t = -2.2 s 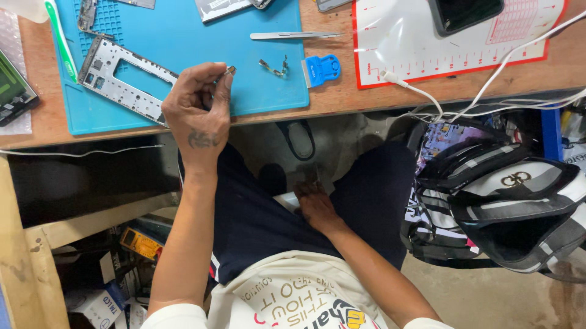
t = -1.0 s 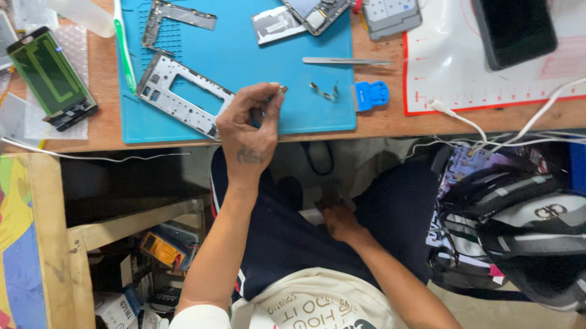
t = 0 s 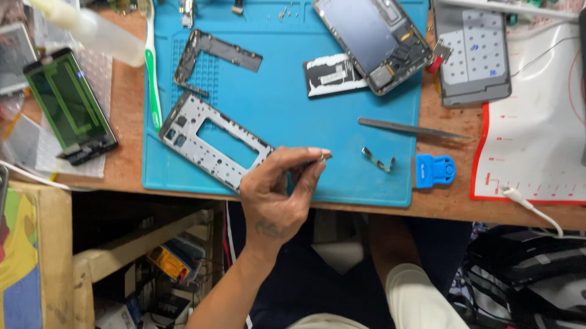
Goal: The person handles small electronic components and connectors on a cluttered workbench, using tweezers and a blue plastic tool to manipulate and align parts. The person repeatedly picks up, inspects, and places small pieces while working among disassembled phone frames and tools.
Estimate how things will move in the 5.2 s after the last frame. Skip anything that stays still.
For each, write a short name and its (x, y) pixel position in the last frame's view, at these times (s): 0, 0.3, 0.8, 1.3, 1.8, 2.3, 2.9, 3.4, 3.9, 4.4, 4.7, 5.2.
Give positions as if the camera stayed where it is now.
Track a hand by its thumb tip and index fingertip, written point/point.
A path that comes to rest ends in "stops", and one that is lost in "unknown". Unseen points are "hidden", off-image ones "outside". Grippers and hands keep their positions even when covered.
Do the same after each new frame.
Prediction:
small flex cable with connector: (324, 157) (328, 161) (328, 160) (335, 159) (324, 167) (209, 275) (254, 263) (300, 260) (315, 254) (325, 262) (326, 276) (325, 284)
left hand: (323, 166)/(320, 154) (325, 168)/(322, 158) (328, 169)/(324, 158) (333, 165)/(331, 157) (325, 172)/(324, 164) (209, 276)/(195, 269) (255, 267)/(248, 260) (299, 263)/(297, 256) (316, 258)/(313, 251) (325, 265)/(324, 259) (323, 280)/(325, 272) (325, 290)/(325, 281)
right hand: (347, 182)/(350, 166) (367, 174)/(369, 161) (369, 172)/(369, 164) (320, 242)/(314, 233) (312, 258)/(311, 253) (315, 255)/(313, 246) (316, 250)/(314, 241) stops

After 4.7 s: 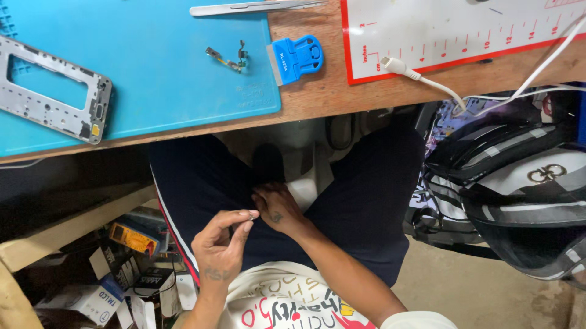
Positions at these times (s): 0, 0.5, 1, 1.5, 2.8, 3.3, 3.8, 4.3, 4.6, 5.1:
small flex cable with connector: (251, 218) (253, 226) (251, 222) (252, 220) (218, 232) (216, 229) (185, 233) (149, 224) (136, 226) (103, 246)
left hand: (250, 222)/(248, 214) (253, 232)/(251, 223) (251, 227)/(248, 218) (252, 227)/(247, 218) (218, 238)/(210, 233) (213, 233)/(207, 229) (180, 239)/(173, 233) (143, 230)/(132, 225) (131, 230)/(118, 227) (97, 250)/(82, 250)
right hand: (257, 197)/(254, 190) (257, 197)/(254, 190) (259, 198)/(255, 187) (259, 193)/(259, 177) (369, 220)/(388, 180) (342, 230)/(360, 189) (325, 232)/(330, 208) (317, 232)/(318, 216) (305, 231)/(304, 215) (286, 197)/(283, 181)

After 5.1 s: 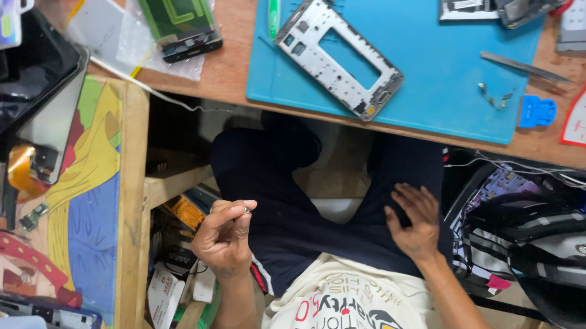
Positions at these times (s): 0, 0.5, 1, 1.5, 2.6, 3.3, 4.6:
small flex cable with connector: (247, 210) (259, 201) (390, 142) hidden (440, 19) stops
left hand: (250, 213)/(241, 209) (264, 203)/(256, 199) (402, 138)/(404, 125) (487, 21)/(490, 16) (455, 35)/outside (265, 151)/(267, 151) (254, 233)/(240, 208)
right hand: (390, 208)/(395, 194) (406, 187)/(411, 175) (418, 190)/(426, 177) (476, 153)/(493, 133) (451, 163)/(461, 139) (334, 163)/(331, 153) (290, 205)/(257, 164)

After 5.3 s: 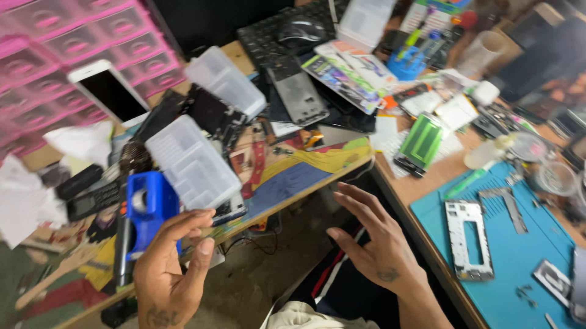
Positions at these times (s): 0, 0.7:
left hand: (212, 239)/(207, 215) (190, 220)/(179, 198)
right hand: (332, 234)/(337, 194) (326, 219)/(326, 179)

